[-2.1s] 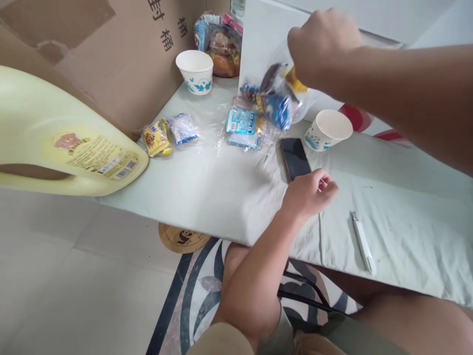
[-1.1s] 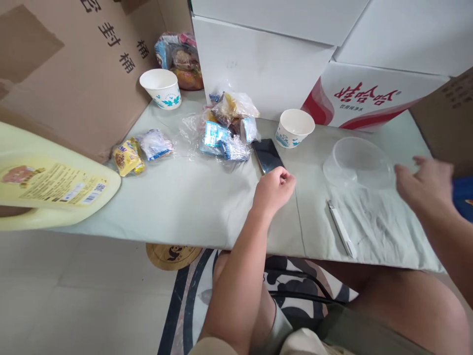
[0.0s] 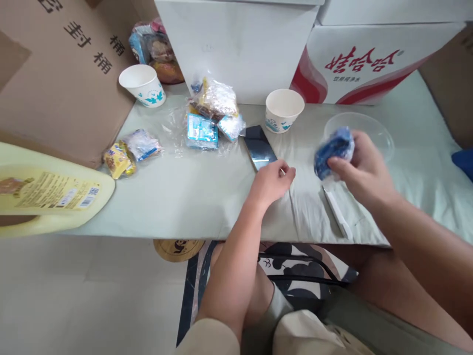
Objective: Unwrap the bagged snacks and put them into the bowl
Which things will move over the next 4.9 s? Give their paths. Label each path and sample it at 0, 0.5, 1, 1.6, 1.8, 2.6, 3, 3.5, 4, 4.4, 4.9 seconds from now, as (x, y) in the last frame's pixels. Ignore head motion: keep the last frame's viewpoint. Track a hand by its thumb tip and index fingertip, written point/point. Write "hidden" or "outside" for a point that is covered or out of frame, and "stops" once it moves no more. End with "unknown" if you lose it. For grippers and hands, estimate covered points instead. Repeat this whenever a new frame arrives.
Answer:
white utility knife: (336, 211) (336, 211) (360, 189) (392, 174) (400, 181) stops
dark blue snack packets: (333, 154) (313, 168) (319, 165) (304, 168) (325, 194) (311, 185) (314, 188) (320, 208) (324, 207) (318, 183) (341, 181)
clear plastic wrap: (333, 156) (318, 175) (323, 172) (312, 182) (320, 190) (304, 182) (312, 190) (312, 238) (337, 219) (304, 204) (296, 197)
left hand: (295, 171)/(292, 178) (324, 182)/(307, 160) (326, 179)/(310, 157) (301, 175)/(303, 158) (310, 176)/(305, 161) (290, 175)/(288, 154) (298, 181)/(298, 182) (306, 198)/(304, 185) (331, 184)/(319, 190) (290, 169)/(282, 172) (273, 168)/(264, 175)
right hand: (316, 158)/(325, 144) (337, 195)/(338, 193) (356, 198)/(344, 203) (357, 193)/(348, 180) (348, 197)/(340, 184) (365, 191)/(354, 186) (338, 202)/(327, 201) (328, 221)/(313, 217) (314, 218)/(314, 185) (328, 199)/(318, 189) (345, 186)/(335, 182)

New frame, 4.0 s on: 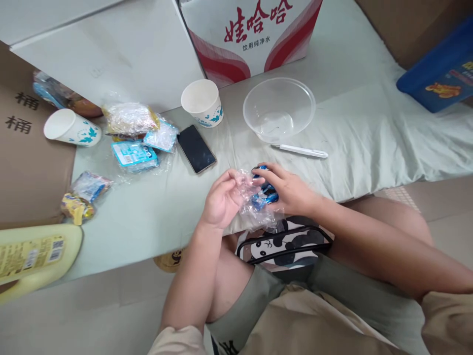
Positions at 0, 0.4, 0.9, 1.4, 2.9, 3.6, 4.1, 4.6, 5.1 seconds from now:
dark blue snack packets: (265, 191) (252, 171) (266, 164) (250, 155) (283, 118) stops
clear plastic wrap: (255, 207) (239, 197) (229, 194) (196, 197) (260, 184) (250, 175) (251, 187) (250, 200) (254, 212)
left hand: (240, 176)/(236, 184) (212, 170)/(210, 174) (196, 174)/(191, 184) (150, 189)/(153, 202) (233, 177)/(227, 169) (197, 173)/(184, 164) (206, 176)/(203, 180) (206, 171)/(202, 175) (238, 178)/(231, 183)
right hand: (260, 204)/(251, 173) (266, 183)/(254, 176) (268, 168)/(262, 166) (245, 166)/(248, 164) (299, 166)/(292, 137) (294, 162)/(288, 157) (302, 158)/(299, 160) (292, 183)/(289, 184) (262, 209)/(252, 188)

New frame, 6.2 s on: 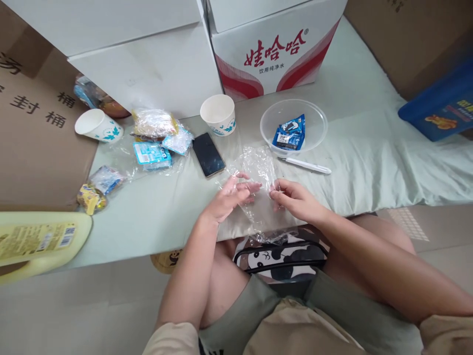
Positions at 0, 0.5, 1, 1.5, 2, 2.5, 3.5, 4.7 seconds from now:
clear plastic wrap: (262, 192) (255, 215) (260, 194) (262, 197) (265, 200) (264, 203) (264, 197) (250, 200)
left hand: (253, 189)/(250, 182) (231, 199)/(239, 202) (244, 183)/(237, 166) (251, 188)/(251, 184) (248, 201)/(249, 192) (244, 190)/(250, 194) (250, 190)/(251, 191) (227, 170)/(230, 168)
right hand: (267, 193)/(273, 197) (281, 193)/(278, 206) (272, 194)/(271, 172) (270, 190)/(263, 188) (279, 185)/(276, 194) (276, 185)/(275, 199) (275, 183)/(269, 192) (267, 191)/(265, 195)

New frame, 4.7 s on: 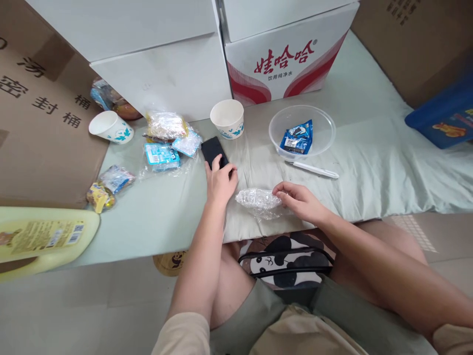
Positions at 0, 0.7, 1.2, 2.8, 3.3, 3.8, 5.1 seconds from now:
clear plastic wrap: (259, 201) (233, 188) (199, 208) stops
yellow snack packet: (166, 125) (166, 125) (166, 125) (166, 125) (169, 133) (163, 124) (253, 173)
light blue flat snack packet: (161, 154) (161, 154) (161, 154) (179, 181) stops
wrapped dark brown snack: hidden hidden hidden hidden hidden (149, 142) (165, 128)
left hand: (234, 172)/(238, 170) (228, 168)/(232, 163) (217, 170)/(210, 155) unknown
right hand: (275, 193)/(273, 197) (241, 178)/(236, 175) (165, 174)/(153, 163) (177, 180)/(173, 176) (171, 154)/(170, 150) (160, 140)/(158, 123) (303, 172)/(302, 167)

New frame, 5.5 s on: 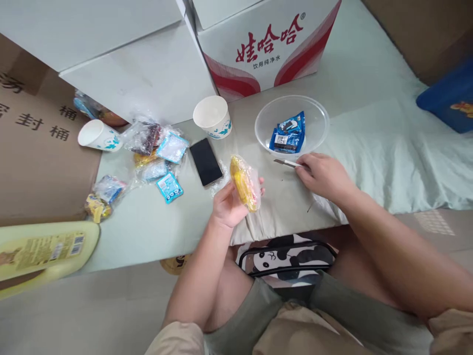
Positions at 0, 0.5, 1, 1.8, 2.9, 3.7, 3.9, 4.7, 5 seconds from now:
white utility knife: (297, 166) (277, 176) (276, 173) (282, 169) hidden hidden hidden hidden hidden
yellow snack packet: (245, 182) (249, 182) (251, 178) (236, 172) (260, 195) (261, 187) (262, 191) (259, 192) (258, 191)
clear plastic wrap: (251, 183) (252, 180) (255, 176) (254, 182) (268, 212) (269, 203) (273, 200) (271, 200) (270, 202)
left hand: (237, 180)/(245, 173) (247, 182)/(250, 168) (253, 179)/(248, 166) (231, 171)/(231, 165) (263, 184)/(263, 177) (260, 177)/(259, 173) (267, 187)/(259, 174) (258, 182)/(254, 175) (259, 180)/(257, 173)
right hand: (297, 168)/(297, 170) (281, 180)/(279, 188) (283, 176)/(271, 180) (285, 172)/(280, 170) (273, 190)/(275, 191) (280, 174)/(279, 162) (272, 186)/(270, 166) (287, 168)/(290, 171) (281, 173)/(282, 170)

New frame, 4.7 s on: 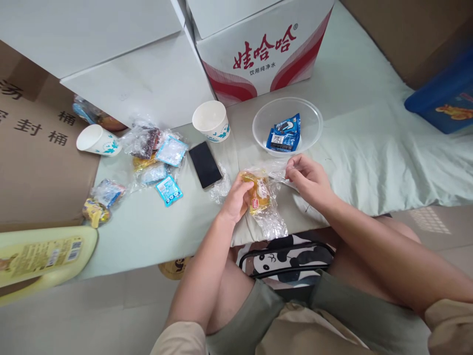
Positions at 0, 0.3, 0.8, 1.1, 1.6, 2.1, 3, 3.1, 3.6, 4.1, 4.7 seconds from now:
yellow snack packet: (258, 192) (257, 192) (259, 193) (259, 192) (259, 191) (259, 192) (261, 194) (261, 194) (259, 191) (261, 186) (254, 182)
left hand: (257, 183)/(253, 176) (258, 181)/(256, 175) (261, 182)/(258, 177) (263, 183)/(259, 175) (262, 182)/(257, 176) (263, 184)/(258, 177) (266, 186)/(263, 181) (267, 186)/(263, 181) (261, 183)/(258, 177) (254, 177)/(248, 169) (242, 181)/(231, 161)
right hand: (285, 168)/(288, 172) (279, 173)/(280, 171) (274, 180)/(276, 179) (280, 176)/(279, 157) (281, 179)/(280, 157) (281, 180)/(277, 160) (275, 185)/(272, 179) (275, 185)/(274, 183) (281, 179)/(277, 171) (283, 176)/(282, 150) (294, 171)/(284, 150)

